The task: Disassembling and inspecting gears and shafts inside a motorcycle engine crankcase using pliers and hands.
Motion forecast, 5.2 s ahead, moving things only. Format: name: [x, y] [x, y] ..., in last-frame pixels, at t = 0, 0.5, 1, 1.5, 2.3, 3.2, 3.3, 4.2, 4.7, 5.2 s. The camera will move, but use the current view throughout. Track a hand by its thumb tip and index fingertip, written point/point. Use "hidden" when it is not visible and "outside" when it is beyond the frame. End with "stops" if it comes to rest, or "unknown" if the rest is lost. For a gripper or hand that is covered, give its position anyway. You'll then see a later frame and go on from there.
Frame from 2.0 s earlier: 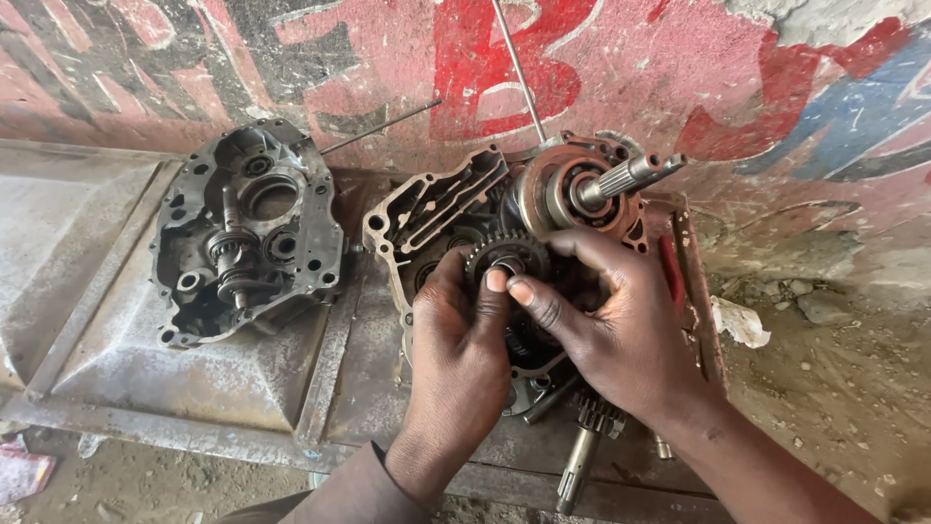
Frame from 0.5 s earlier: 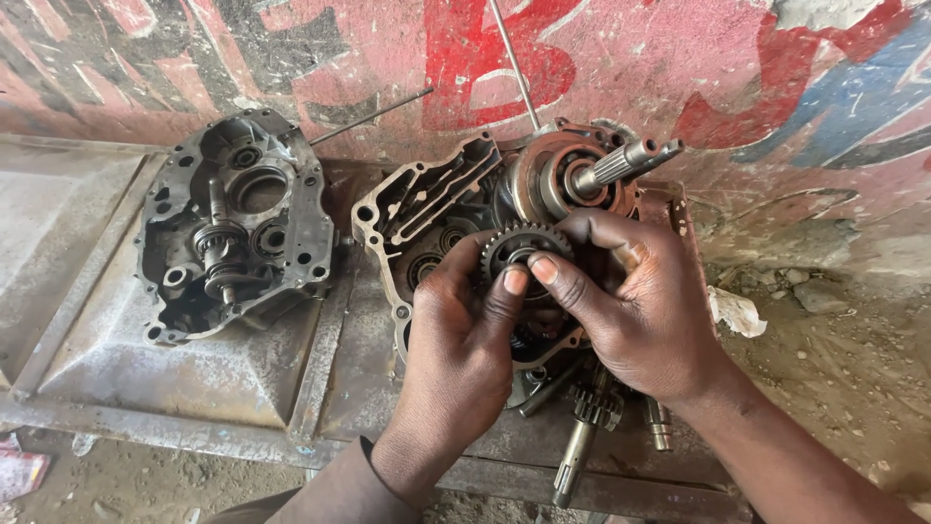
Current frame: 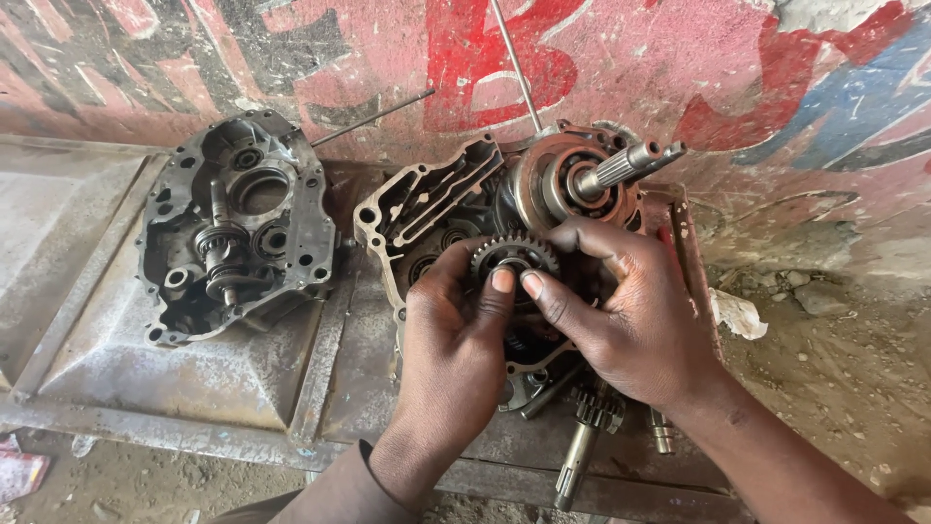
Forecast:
large flat steel gear: [514, 271] [525, 254] [630, 230] [723, 189] [598, 306] hidden hidden hidden hidden hidden
left hand: [511, 264]/[520, 258] [486, 251]/[486, 200] [315, 222]/[385, 199] [363, 217]/[416, 214] [362, 210]/[409, 212] [326, 203]/[382, 207] [321, 202]/[377, 206] [314, 205]/[371, 209] [293, 212]/[344, 210] [296, 213]/[344, 210]
right hand: [523, 278]/[526, 266] [537, 262]/[545, 265] [649, 219]/[654, 237] [736, 176]/[740, 204] [625, 297]/[610, 278] [508, 318]/[513, 305] [492, 317]/[496, 307] [469, 294]/[451, 288] [530, 281]/[493, 276] [525, 294]/[510, 314]

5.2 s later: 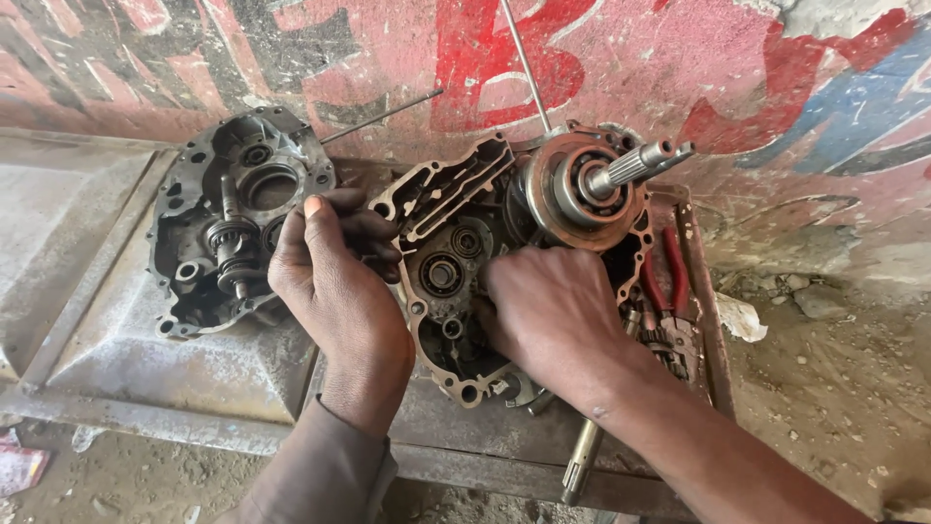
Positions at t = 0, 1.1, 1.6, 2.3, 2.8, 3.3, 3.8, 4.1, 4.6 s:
small steel pinion gear: hidden [524, 247] [511, 269] [514, 273] [521, 268] [513, 273] [522, 263] stops
left hand: [312, 206]/[359, 203] [483, 240]/[505, 227] [496, 274]/[523, 243] [514, 288]/[535, 253] [515, 265]/[521, 247] [522, 270]/[517, 252] [517, 266]/[523, 248] [518, 265]/[514, 243] [519, 269]/[517, 242]
right hand: [533, 291]/[518, 310] [518, 268]/[518, 255] [525, 302]/[504, 249] [531, 293]/[497, 251] [518, 299]/[511, 245] [523, 296]/[489, 241] [529, 286]/[511, 249] [539, 280]/[519, 240] [542, 283]/[518, 248]

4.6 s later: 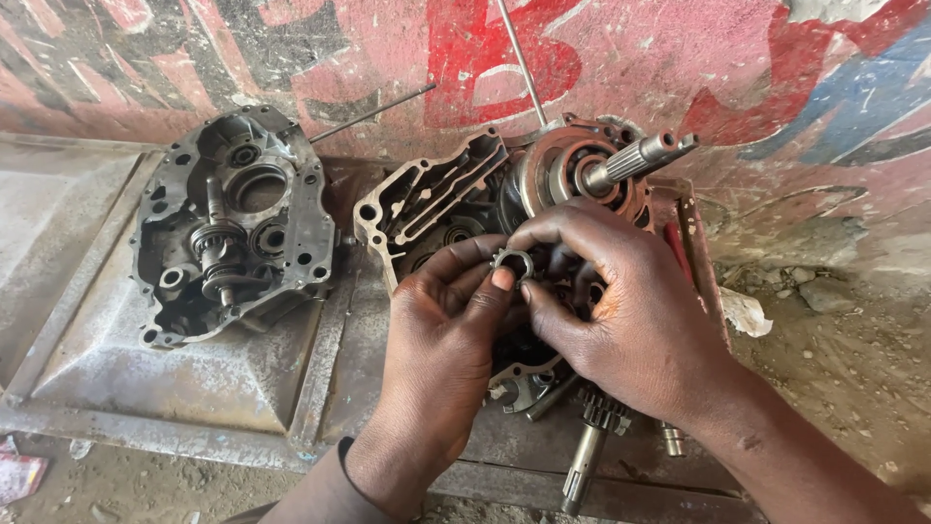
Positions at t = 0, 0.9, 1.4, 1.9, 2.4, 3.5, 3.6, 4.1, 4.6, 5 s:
small steel pinion gear: [512, 268] [519, 257] [538, 262] [529, 259] [551, 240] [333, 206] [294, 211] [355, 258] hidden hidden
left hand: [512, 272]/[511, 244] [509, 274]/[519, 239] [527, 272]/[523, 274] [518, 265]/[519, 269] [423, 227]/[446, 225] [346, 198]/[330, 179] [289, 210]/[276, 195] [365, 243]/[357, 255] [375, 249]/[355, 266] [376, 252]/[352, 267]
right hand: [537, 288]/[510, 251] [536, 266]/[523, 252] [555, 238]/[555, 263] [551, 246]/[545, 260] [570, 234]/[555, 216] [475, 287]/[424, 256] [478, 301]/[427, 270] [458, 307]/[420, 270] [453, 300]/[431, 309] [465, 321]/[443, 319]

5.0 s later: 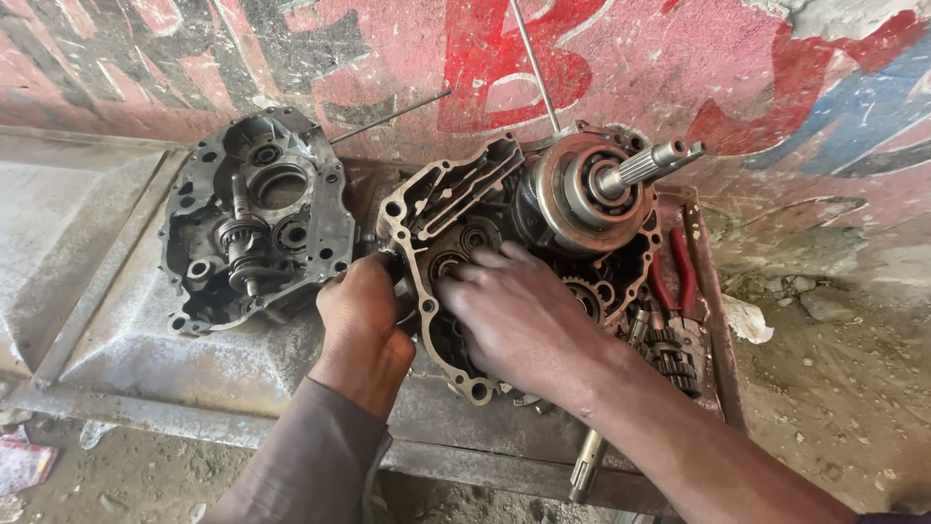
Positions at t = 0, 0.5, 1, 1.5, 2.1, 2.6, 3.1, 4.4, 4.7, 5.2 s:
long transmission shaft with gears: [608, 403] [608, 403] [608, 403] [608, 403] [608, 403] [608, 403] [608, 403] [612, 423] [615, 428] [605, 379]
left hand: [392, 250]/[367, 265] [385, 261]/[380, 264] [391, 256]/[392, 260] [385, 248]/[382, 256] [403, 205]/[388, 190] [529, 279]/[532, 244] [509, 277]/[525, 263] [537, 274]/[531, 273] [586, 293]/[568, 292] [651, 413]/[633, 352]
right hand: [478, 317]/[456, 315] [490, 299]/[481, 293] [495, 296]/[454, 238] [491, 291]/[453, 263] [606, 272]/[571, 251] [595, 288]/[574, 268] [578, 295]/[561, 265] [629, 352]/[633, 330] [631, 351]/[627, 330] [598, 323]/[615, 345]

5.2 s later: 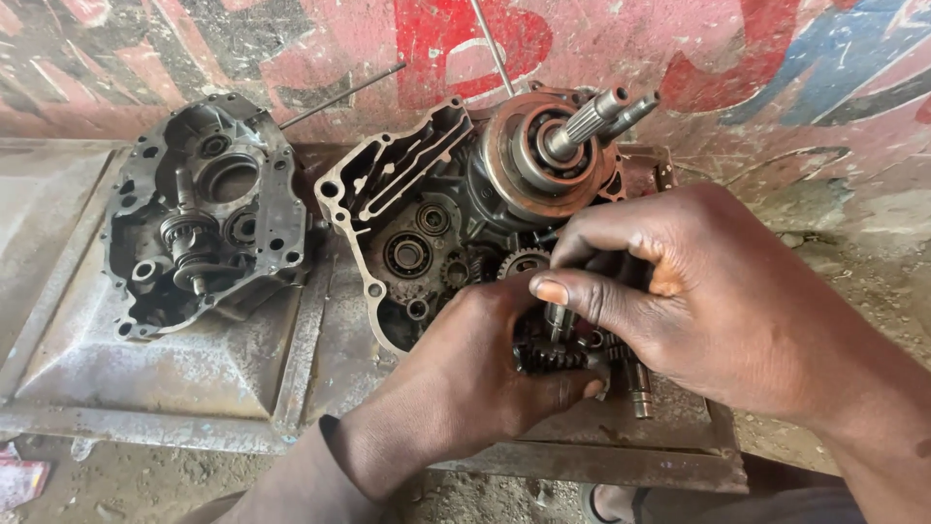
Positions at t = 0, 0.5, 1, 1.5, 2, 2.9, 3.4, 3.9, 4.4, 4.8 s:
long transmission shaft with gears: [553, 349] [505, 295] [484, 325] [493, 312] [485, 301] [485, 315] [485, 317] stops
left hand: [603, 381]/[585, 319] [572, 297]/[570, 249] [510, 261]/[531, 274] [506, 256]/[510, 261] [481, 225]/[493, 252] [477, 274]/[493, 232] [478, 272]/[498, 241] [484, 268]/[502, 239] [481, 261]/[502, 242] [494, 253]/[505, 237]
right hand: [537, 290]/[560, 313] [517, 208]/[539, 258] [543, 184]/[529, 224] [548, 192]/[502, 219] [511, 251]/[484, 237] [507, 258]/[507, 204] [501, 258]/[506, 211] [509, 256]/[508, 205] [504, 256]/[507, 214] [513, 248]/[507, 202]

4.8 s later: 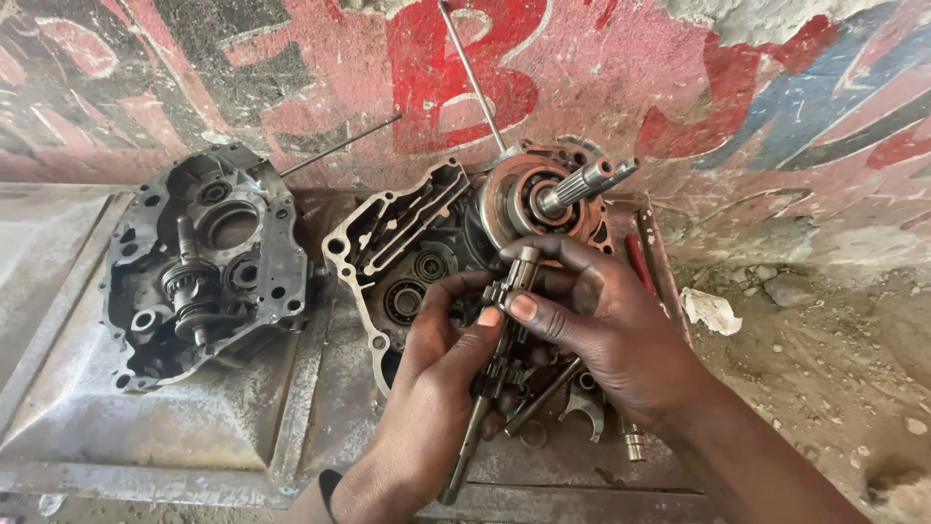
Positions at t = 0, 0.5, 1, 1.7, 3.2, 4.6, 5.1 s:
large flat steel gear: hidden [529, 328] [531, 330] [541, 319] [589, 303] [598, 275] [598, 275]
small steel pinion gear: [500, 297] [461, 268] [449, 263] [463, 274] [449, 268] [451, 269] [470, 275]
long transmission shaft with gears: [493, 371] [453, 343] [446, 341] [456, 351] [445, 347] [448, 344] [462, 350]
left hand: [493, 307]/[501, 289] [437, 279]/[458, 275] [425, 268]/[451, 292] [437, 282]/[474, 311] [428, 281]/[465, 305] [438, 280]/[463, 300] [459, 286]/[463, 297]
right hand: [510, 302]/[502, 256] [521, 324]/[531, 278] [510, 370]/[529, 285] [524, 362]/[532, 276] [588, 344]/[602, 265] [533, 348]/[541, 308] [513, 359]/[535, 335]

